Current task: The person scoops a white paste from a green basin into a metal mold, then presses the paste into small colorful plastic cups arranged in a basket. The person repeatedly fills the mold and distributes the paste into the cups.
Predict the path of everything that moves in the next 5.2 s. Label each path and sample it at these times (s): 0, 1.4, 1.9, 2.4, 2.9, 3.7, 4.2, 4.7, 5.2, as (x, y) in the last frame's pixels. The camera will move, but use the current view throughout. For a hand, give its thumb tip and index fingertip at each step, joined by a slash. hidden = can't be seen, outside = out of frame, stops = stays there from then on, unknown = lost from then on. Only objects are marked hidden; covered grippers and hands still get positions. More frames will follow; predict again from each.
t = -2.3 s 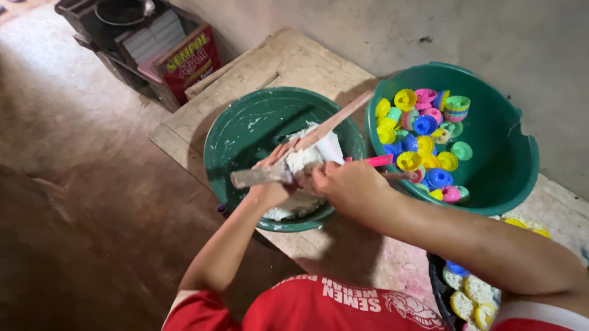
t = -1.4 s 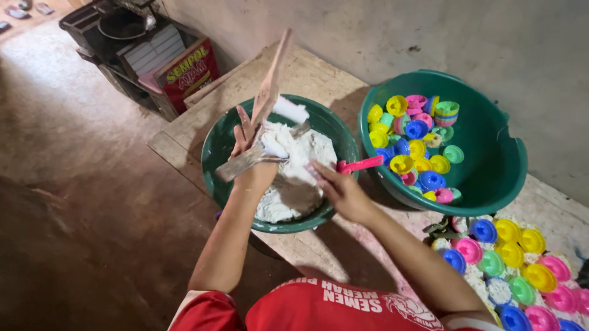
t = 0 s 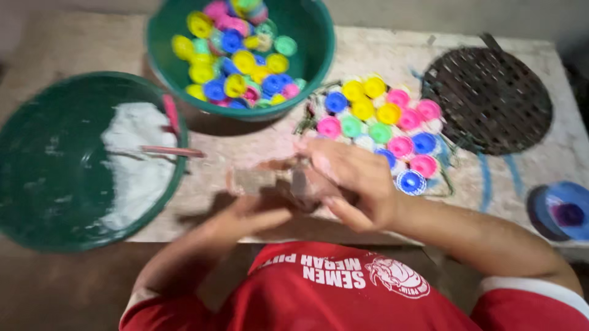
wooden hand press with brass nozzle: (296, 184) (396, 135) (404, 130) (407, 134) (432, 130) (411, 123) (416, 123) stops
left hand: (313, 202)/(316, 175) (337, 94)/(350, 89) (343, 85)/(357, 79) (362, 145)/(368, 127) (377, 115)/(382, 100) (359, 88)/(368, 90) (362, 86)/(372, 87) (362, 82)/(372, 83) (366, 84)/(381, 84)
right hand: (324, 196)/(317, 153) (432, 142)/(428, 177) (437, 136)/(434, 171) (444, 143)/(429, 172) (471, 147)/(438, 169) (440, 128)/(442, 159) (444, 128)/(445, 155) (442, 124)/(446, 153) (448, 124)/(454, 155)

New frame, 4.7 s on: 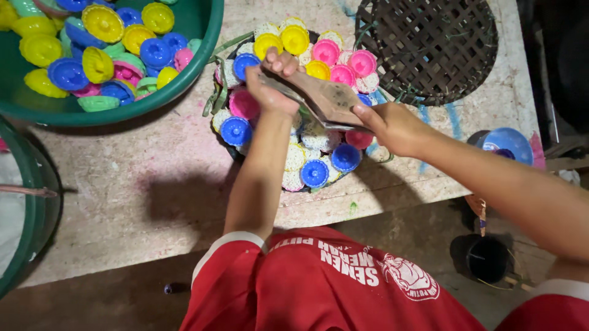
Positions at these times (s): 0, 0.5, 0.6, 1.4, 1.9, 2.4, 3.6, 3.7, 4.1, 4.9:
wooden hand press with brass nozzle: (329, 103) (333, 99) (335, 98) (340, 147) (333, 148) (335, 151) (332, 157) (296, 195) outside outside
left hand: (255, 64)/(269, 64) (266, 61)/(285, 57) (284, 84)/(297, 92) (259, 93)/(281, 99) (259, 104)/(274, 118) (260, 105)/(277, 119) (284, 210)/(281, 175) (286, 230)/(290, 194) outside outside
right hand: (356, 109)/(369, 137) (365, 106)/(378, 137) (370, 107)/(379, 137) (373, 150)/(382, 185) (364, 159)/(373, 168) (363, 158)/(374, 169) (363, 196)/(350, 184) (335, 219)/(336, 201) outside/(168, 305) outside

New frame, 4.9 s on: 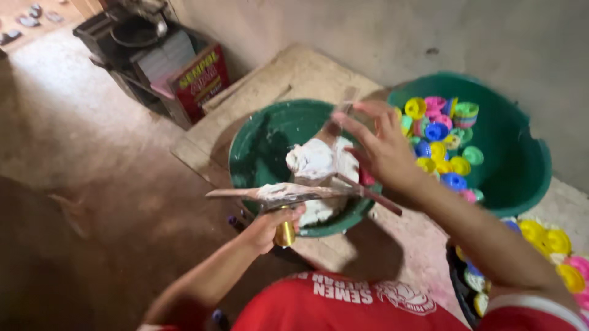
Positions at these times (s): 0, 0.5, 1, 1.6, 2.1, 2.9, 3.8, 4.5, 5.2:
wooden hand press with brass nozzle: (290, 191) (273, 169) (270, 170) (271, 152) (276, 153) (294, 182) (274, 163) (268, 145) (325, 222)
wooden-handled knife: (357, 188) (349, 182) (349, 184) (331, 170) (326, 193) (398, 187) (332, 178) (319, 215) (337, 195)
left hand: (299, 212)/(302, 210) (274, 175)/(266, 151) (284, 182)/(285, 163) (281, 164)/(272, 143) (279, 162)/(265, 135) (305, 198)/(305, 169) (287, 169)/(275, 149) (277, 156)/(268, 140) (322, 239)/(325, 225)
right hand: (354, 152)/(353, 123) (381, 187)/(363, 179) (382, 207)/(352, 180) (357, 195)/(348, 173) (350, 203)/(336, 187) (340, 198)/(338, 192) (356, 192)/(345, 175) (338, 225)/(325, 207) (382, 219)/(381, 172)

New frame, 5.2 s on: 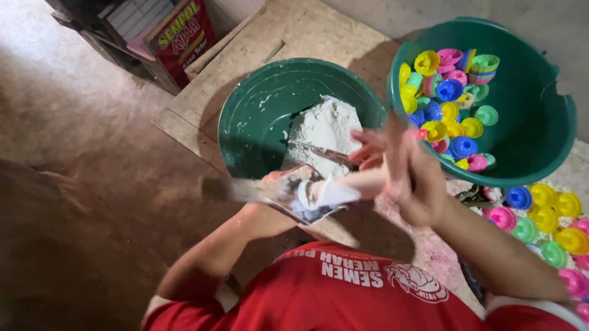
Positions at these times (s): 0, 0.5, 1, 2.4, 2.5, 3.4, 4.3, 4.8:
wooden hand press with brass nozzle: (318, 191) (326, 213) (465, 270) outside outside outside outside outside
left hand: (315, 206)/(318, 191) (325, 237)/(340, 208) (449, 241)/(457, 215) (540, 239)/(557, 246) (547, 243)/(563, 248) (533, 261)/(539, 273) (560, 326)/(560, 325) outside
right hand: (382, 191)/(385, 137) (347, 236)/(365, 187) outside/(446, 293) outside outside outside outside outside

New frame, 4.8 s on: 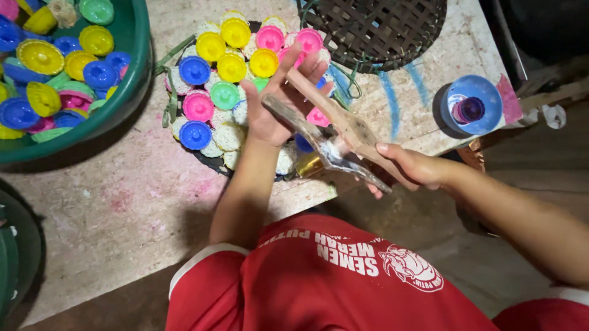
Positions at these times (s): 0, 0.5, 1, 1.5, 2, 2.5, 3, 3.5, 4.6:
wooden hand press with brass nozzle: (341, 140) (324, 130) (315, 128) (317, 121) (331, 114) (338, 106) (313, 94) (295, 86) (311, 77)
left hand: (242, 89)/(294, 57) (247, 81)/(260, 86) (245, 76)/(254, 83) (248, 67)/(259, 74) (261, 62)/(270, 69) (305, 119)/(309, 105) (246, 34)/(259, 31) (223, 41)/(233, 56) (267, 67)/(290, 96)
right hand: (383, 142)/(362, 168) (355, 137)/(367, 165) (346, 139)/(357, 164) (348, 130)/(360, 157) (360, 123)/(372, 145) (373, 118)/(374, 139) (346, 95)/(357, 128) (318, 90)/(335, 103) (340, 86)/(347, 110)

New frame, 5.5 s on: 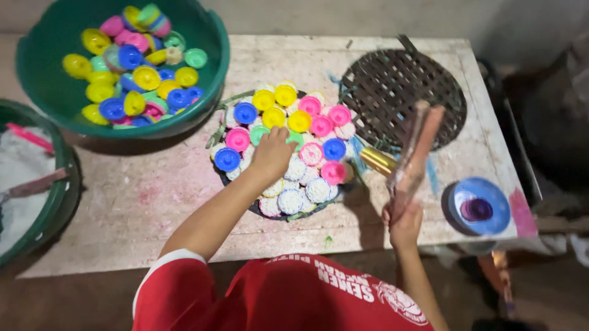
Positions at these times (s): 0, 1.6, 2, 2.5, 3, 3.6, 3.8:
wooden hand press with brass nozzle: (407, 165) hidden outside outside outside outside outside
wooden-handled knife: (23, 190) (23, 190) (23, 190) (23, 190) (23, 190) (6, 169) (30, 146)
right hand: (415, 201)/(387, 211) (162, 173)/(164, 171) outside outside outside outside outside

